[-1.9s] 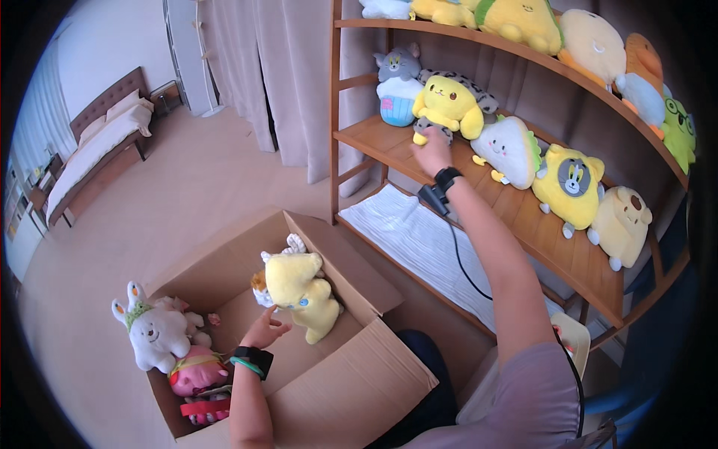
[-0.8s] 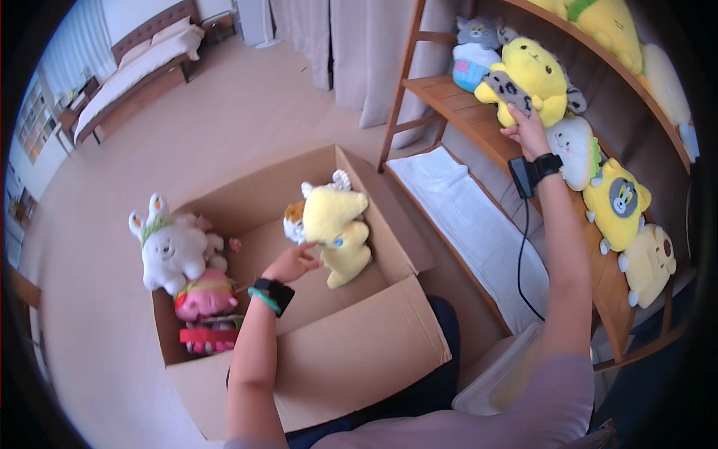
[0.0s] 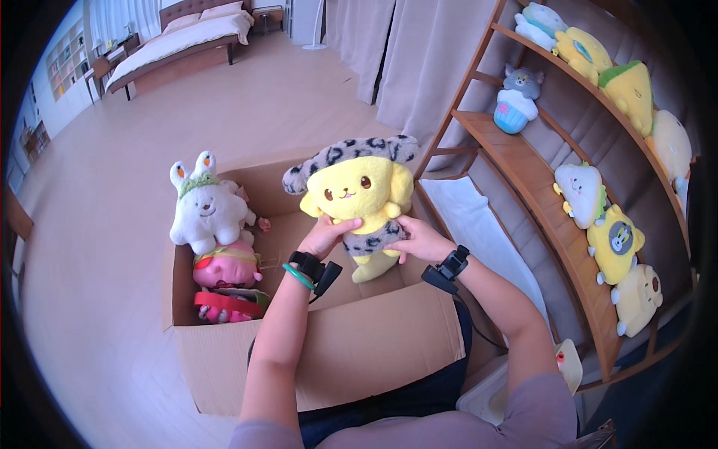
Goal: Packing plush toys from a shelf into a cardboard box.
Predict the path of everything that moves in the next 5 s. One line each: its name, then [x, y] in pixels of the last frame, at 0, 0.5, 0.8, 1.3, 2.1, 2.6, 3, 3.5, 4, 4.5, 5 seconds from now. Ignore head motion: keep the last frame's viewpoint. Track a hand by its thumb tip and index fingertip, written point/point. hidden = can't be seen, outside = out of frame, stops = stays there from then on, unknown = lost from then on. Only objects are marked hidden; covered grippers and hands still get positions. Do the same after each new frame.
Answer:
yellow dog plush with leopard-print hat: [359, 200] [357, 202] [363, 205] [368, 216] [373, 219] [373, 220] [373, 220] [374, 224] [376, 226] [378, 228] [381, 232]
left hand: [358, 220]/[357, 205] [362, 222]/[357, 204] [366, 228]/[362, 206] [371, 239]/[368, 212] [374, 242]/[371, 218] [374, 242]/[371, 222] [374, 230]/[369, 214] [367, 218]/[363, 219] [368, 225]/[358, 213] [357, 214]/[354, 213] [343, 215]/[344, 214]
right hand: [389, 246]/[384, 227] [405, 202]/[413, 169] [403, 184]/[413, 150] [394, 206]/[397, 166] [399, 200]/[398, 179] [403, 200]/[401, 184] [404, 203]/[404, 188] [402, 208]/[402, 191] [404, 211]/[404, 193] [408, 217]/[407, 196] [411, 222]/[411, 201]

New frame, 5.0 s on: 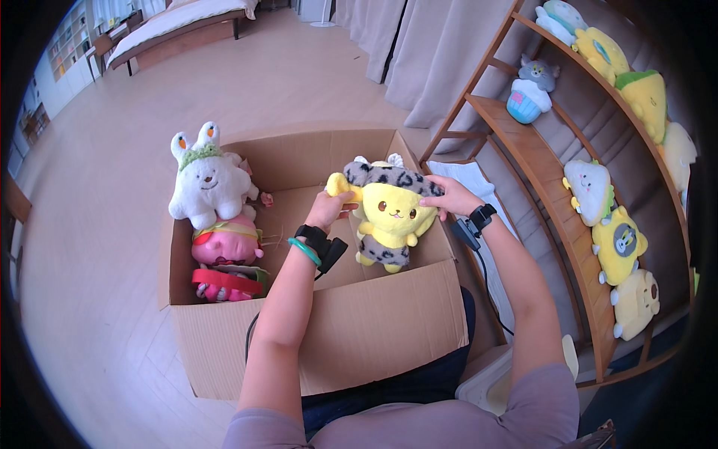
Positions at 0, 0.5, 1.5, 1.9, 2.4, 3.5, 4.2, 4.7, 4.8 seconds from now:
yellow dog plush with leopard-print hat: [390, 212] [391, 213] [388, 234] [382, 244] [374, 246] [378, 249] stops
white triangular sandwich plush: [589, 190] [589, 190] [589, 190] [589, 190] [589, 190] [586, 184] [582, 183] [525, 154] [502, 160]
left hand: [352, 192]/[352, 192] [354, 197]/[353, 193] [350, 224]/[341, 208] [346, 231]/[340, 217] [349, 235]/[342, 224] [353, 240]/[344, 205] [360, 240]/[350, 212] stops
right hand: [422, 203]/[422, 181] [423, 205]/[424, 183] [414, 229]/[417, 205] [408, 239]/[406, 216] [403, 250]/[406, 233] [584, 200]/[603, 186] [580, 199]/[597, 193] [548, 174]/[552, 159] [528, 177]/[531, 156]

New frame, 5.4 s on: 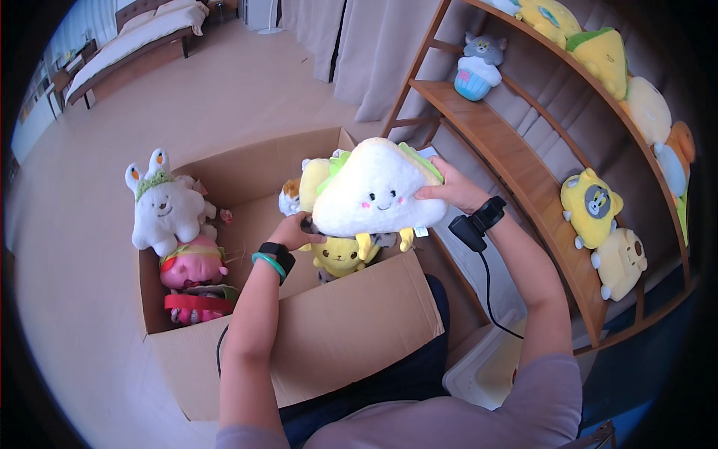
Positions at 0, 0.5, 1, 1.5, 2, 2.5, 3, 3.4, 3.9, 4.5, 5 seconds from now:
yellow dog plush with leopard-print hat: [342, 253] [332, 267] [326, 246] [319, 226] stops
white triangular sandwich plush: [378, 191] [361, 215] [352, 236] [352, 241] [350, 247] [350, 250] [352, 251] [346, 256] stops
yellow plush with gray cat face: [591, 208] [591, 208] [591, 208] [591, 208] [591, 208] [591, 208] [591, 208] [587, 206] [585, 206] [524, 146] [362, 191]
left hand: [323, 241]/[310, 217] [317, 231]/[314, 215] [312, 213]/[307, 197] [338, 263]/[338, 221] [340, 271]/[335, 236] [339, 263]/[330, 236] [335, 263]/[330, 240] [314, 235]/[302, 240] [311, 238]/[300, 236] [310, 222]/[303, 221] [328, 211]/[320, 182]
right hand: [417, 194]/[415, 169] [398, 217]/[395, 192] [388, 239]/[380, 208] [381, 249]/[363, 210] [377, 253]/[360, 227] [389, 251]/[374, 220] [475, 221]/[471, 198] [597, 203]/[615, 187] [598, 204]/[615, 202] [555, 129]/[554, 128] [380, 147]/[381, 145]

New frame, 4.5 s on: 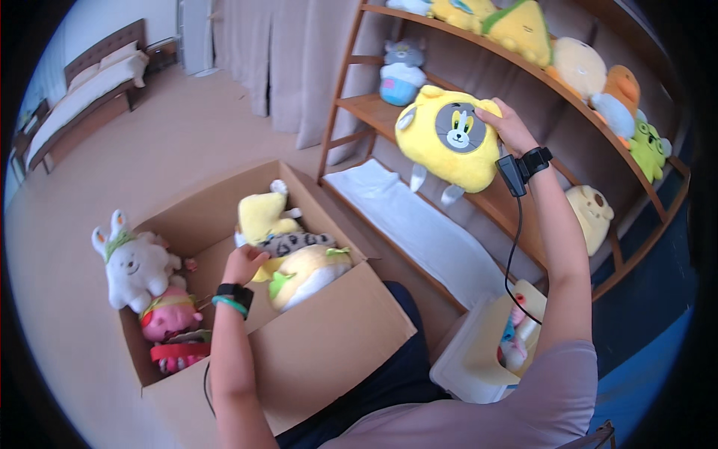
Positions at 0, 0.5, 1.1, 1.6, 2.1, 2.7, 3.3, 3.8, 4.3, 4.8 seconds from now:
yellow plush with gray cat face: [451, 137] [303, 217] [295, 216] [293, 215] [292, 214] [221, 198] [190, 239] [214, 256] [216, 252] [215, 248]
left hand: [266, 256]/[260, 256] [276, 242]/[265, 216] [266, 233]/[265, 218] [262, 230]/[259, 217] [261, 230]/[259, 217] [199, 223]/[195, 216] [172, 241]/[161, 232] [205, 270]/[187, 262] [213, 263]/[189, 249] [219, 252]/[206, 245]
right hand: [478, 113]/[479, 112] [310, 172]/[312, 170] [313, 171]/[311, 167] [314, 209]/[310, 183] [314, 207]/[311, 184] [318, 243]/[321, 222] [317, 248]/[318, 248] stops

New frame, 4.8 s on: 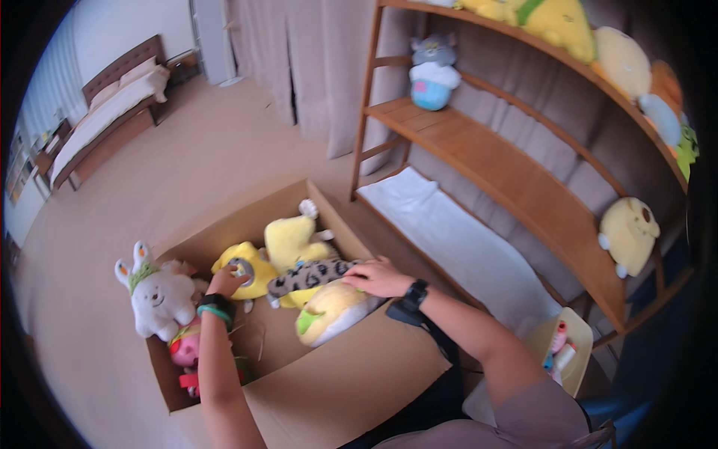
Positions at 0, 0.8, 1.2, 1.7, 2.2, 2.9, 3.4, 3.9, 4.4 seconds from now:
yellow plush with gray cat face: [245, 271] [232, 279] stops
cream dog plush with brown beret: [628, 235] [628, 235] [625, 232] [622, 232] [612, 238] [534, 183] [312, 254] [306, 244] [304, 238]
left hand: [247, 278]/[234, 269] [277, 281]/[268, 271] [276, 280]/[266, 273] unknown
right hand: [347, 281]/[349, 280] [593, 161]/[596, 155] [638, 222]/[653, 209] [635, 226]/[649, 220] [625, 234]/[635, 230] [558, 170]/[575, 150] [319, 243]/[333, 211] [344, 263]/[341, 240] [337, 277]/[334, 264]

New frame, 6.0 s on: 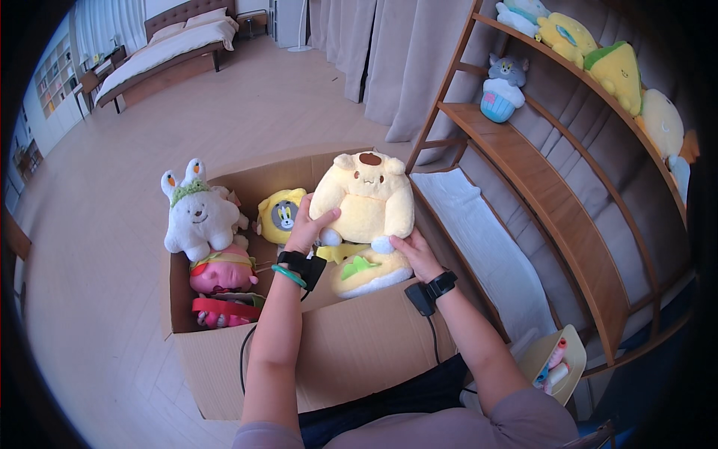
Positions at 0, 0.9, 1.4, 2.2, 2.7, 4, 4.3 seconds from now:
cream dog plush with brown beret: [363, 200] [360, 203] [343, 202] [272, 233] [293, 240] [299, 244] [299, 244]
left hand: [338, 210]/[326, 196] [337, 220]/[320, 189] [318, 205]/[301, 196] [252, 245]/[245, 227] [285, 257]/[272, 227] [279, 271]/[271, 259] [293, 262]/[277, 241]

